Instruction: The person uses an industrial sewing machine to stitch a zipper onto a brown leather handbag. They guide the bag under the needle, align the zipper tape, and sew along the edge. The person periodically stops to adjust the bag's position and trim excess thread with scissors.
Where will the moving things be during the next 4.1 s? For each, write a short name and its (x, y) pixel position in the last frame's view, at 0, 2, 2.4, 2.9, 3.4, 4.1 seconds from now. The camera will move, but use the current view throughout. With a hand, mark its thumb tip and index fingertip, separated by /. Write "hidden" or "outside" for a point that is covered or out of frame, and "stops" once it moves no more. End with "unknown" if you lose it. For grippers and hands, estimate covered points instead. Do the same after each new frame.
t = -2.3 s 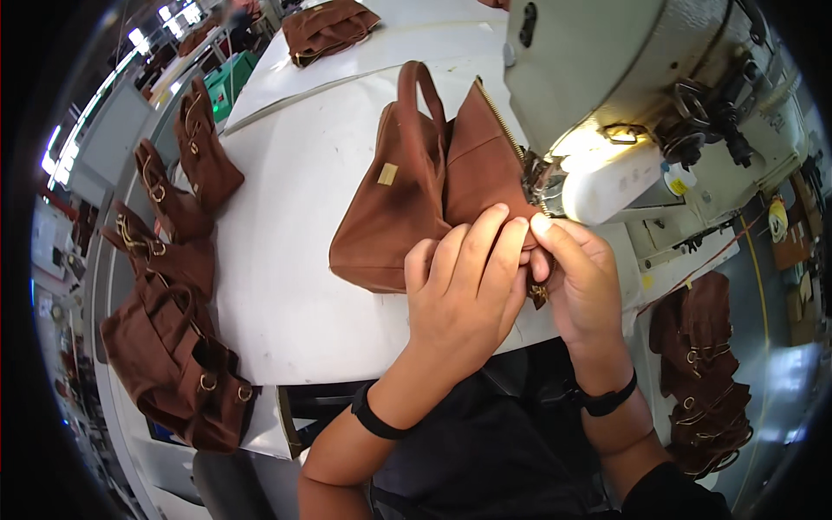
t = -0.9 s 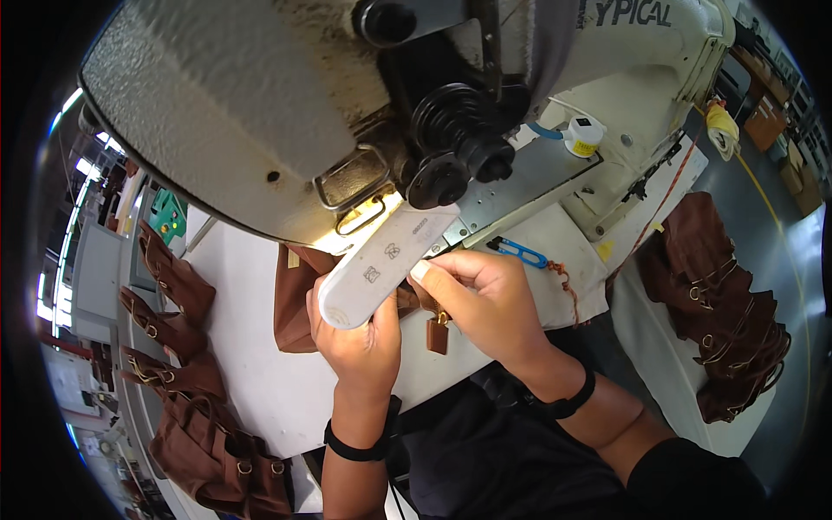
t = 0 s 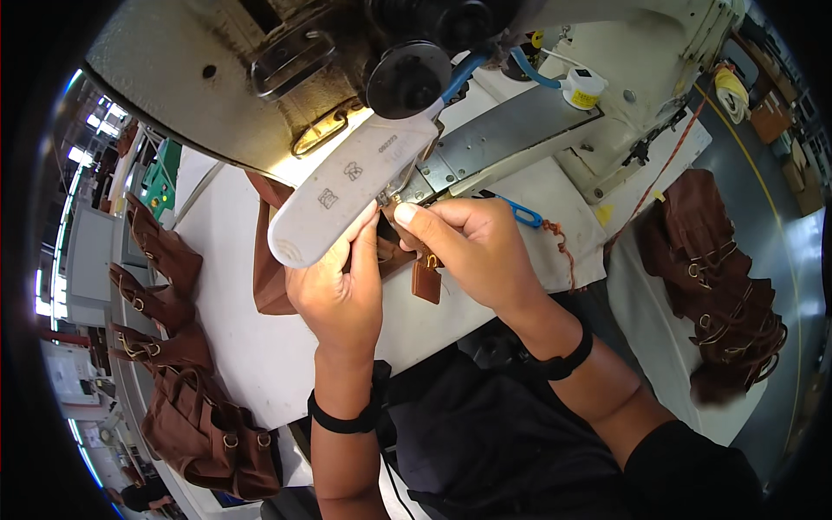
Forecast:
brown leather handbag with zipper: (279, 273) (403, 302) (362, 291) (347, 300) (394, 303) (383, 301)
left hand: (366, 220)/(367, 204) (376, 246)/(368, 236) (316, 238)/(295, 169) (352, 233)/(323, 213) (381, 238)/(376, 249) (369, 204)/(393, 188)
right hand: (404, 210)/(411, 247) (423, 209)/(467, 219) (435, 188)/(468, 196) (432, 186)/(470, 180) (421, 178)/(442, 172) (503, 174)/(511, 147)

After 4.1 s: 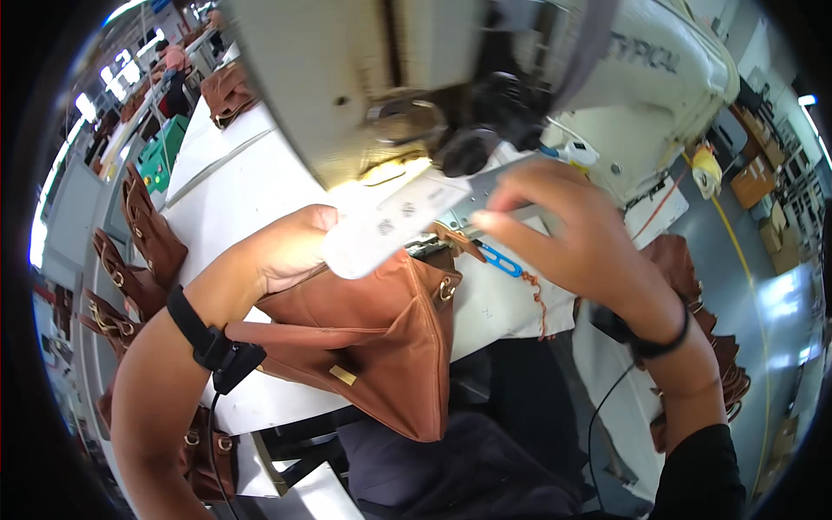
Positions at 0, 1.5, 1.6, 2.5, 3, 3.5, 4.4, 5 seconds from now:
sewing machine handwheel: hidden (731, 87) (731, 89) (728, 103) (731, 101) (728, 97) (701, 62) (739, 87)
left hand: (373, 234)/(393, 222) (370, 239)/(389, 235) (370, 238)/(390, 233) (365, 226)/(380, 204) (362, 227)/(378, 209) (365, 235)/(392, 219) (361, 244)/(374, 225) (376, 246)/(382, 241)
right hand: (499, 226)/(508, 204) (739, 80)/(716, 79) (738, 80)/(717, 81) (734, 93)/(709, 84) (734, 96)/(707, 89) (705, 93)/(715, 89) (684, 24)/(683, 40) (697, 231)/(678, 218)

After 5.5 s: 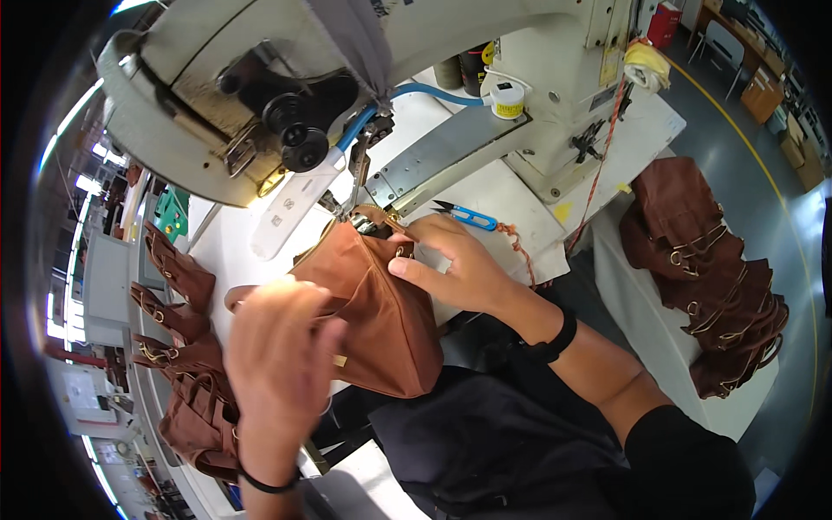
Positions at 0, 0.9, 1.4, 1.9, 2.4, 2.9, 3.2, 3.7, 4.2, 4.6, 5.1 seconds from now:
brown leather handbag with zipper: (364, 312) (370, 296) (369, 297) (369, 314) (363, 315) (365, 314) (376, 309) (377, 302) (370, 306) (358, 315) (368, 315)
left hand: (331, 318)/(314, 285) (401, 322)/(356, 260) (388, 311)/(346, 251) (387, 302)/(351, 251) (376, 299)/(349, 246) (356, 277)/(350, 233) (359, 279)/(350, 240) (370, 265)/(363, 238) (350, 267)/(342, 240) (363, 242)/(347, 230) (365, 244)/(361, 183)
right hand: (396, 269)/(396, 237) (385, 250)/(370, 246) (378, 239)/(365, 246) (386, 227)/(391, 219) (381, 220)/(382, 213) (384, 213)/(382, 204) (392, 214)/(391, 191) (395, 196)/(392, 179) (381, 193)/(379, 171) (394, 237)/(398, 234) (378, 218)/(408, 212)

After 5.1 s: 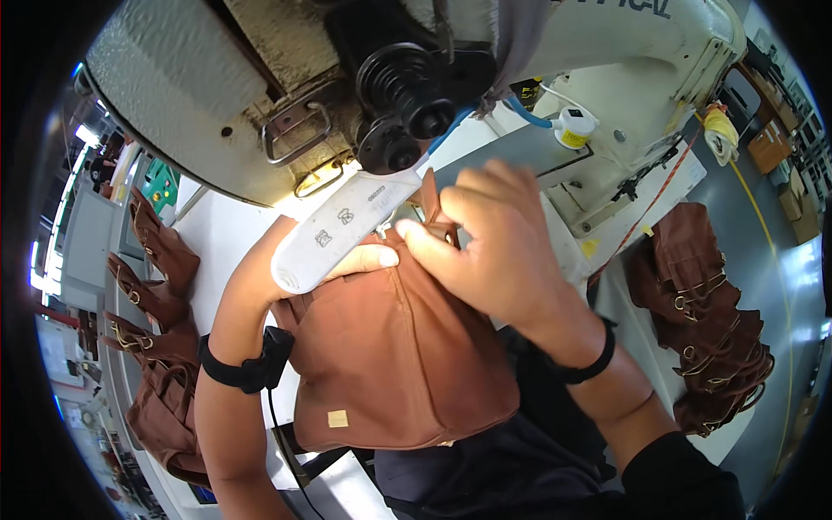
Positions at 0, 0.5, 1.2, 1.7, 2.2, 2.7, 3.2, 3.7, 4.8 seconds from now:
brown leather handbag with zipper: (390, 344) (393, 347) (395, 342) (390, 344) (396, 338) (358, 291) (340, 276) (337, 267) (334, 270)
left hand: (396, 263)/(396, 189) (399, 263)/(396, 191) (404, 253)/(388, 204) (409, 256)/(381, 216) (364, 250)/(347, 181) (379, 409)/(328, 314) (383, 320)/(373, 259) (369, 320)/(378, 256) (383, 310)/(374, 258)
right hand: (414, 234)/(449, 233) (418, 222)/(455, 221) (417, 212)/(453, 216) (420, 218)/(446, 218) (416, 222)/(453, 229) (415, 299)/(420, 292) (424, 300)/(426, 301) (422, 240)/(437, 217) (419, 299)/(383, 277)

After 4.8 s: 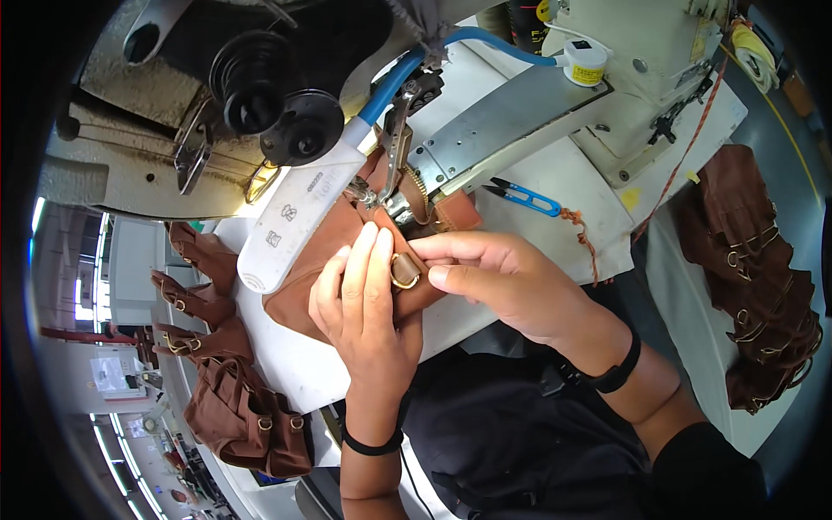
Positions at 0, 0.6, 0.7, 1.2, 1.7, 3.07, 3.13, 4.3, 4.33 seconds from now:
brown leather handbag with zipper: (345, 253) (347, 264) (341, 261) (358, 238) (338, 241) (342, 221) (335, 220) (373, 245) (372, 246)
left hand: (406, 286)/(382, 235) (417, 275)/(380, 226) (418, 275)/(377, 225) (408, 273)/(359, 219) (388, 249)/(381, 252) (361, 238)/(347, 223) (376, 255)/(364, 230) (431, 272)/(375, 224) (432, 272)/(372, 221)
right hand: (432, 273)/(397, 253) (433, 265)/(394, 248) (430, 263)/(390, 245) (429, 253)/(408, 234) (417, 257)/(424, 268) (433, 253)/(423, 231) (429, 265)/(419, 247) (413, 228)/(414, 251) (411, 225)/(410, 246)

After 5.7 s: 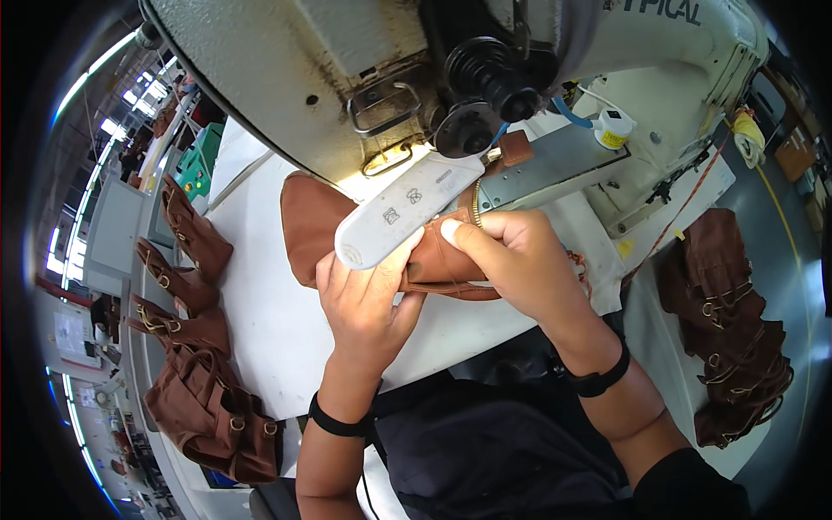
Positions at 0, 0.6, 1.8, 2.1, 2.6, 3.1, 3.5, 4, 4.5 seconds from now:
brown leather handbag with zipper: (377, 247) (372, 239) (390, 237) (376, 236) (348, 229) (349, 225) (357, 222) (362, 217) (430, 221)
left hand: (408, 276)/(411, 235) (408, 275)/(419, 238) (405, 264)/(411, 229) (404, 269)/(408, 234) (412, 276)/(405, 236) (407, 268)/(408, 239) (406, 272)/(408, 244) (476, 295)/(393, 236) (439, 252)/(393, 189)
right hand: (454, 225)/(472, 263) (479, 195)/(473, 215) (459, 203)/(465, 199) (459, 204)/(462, 200) (462, 208)/(465, 194) (460, 199)/(463, 185) (613, 194)/(610, 162) unknown

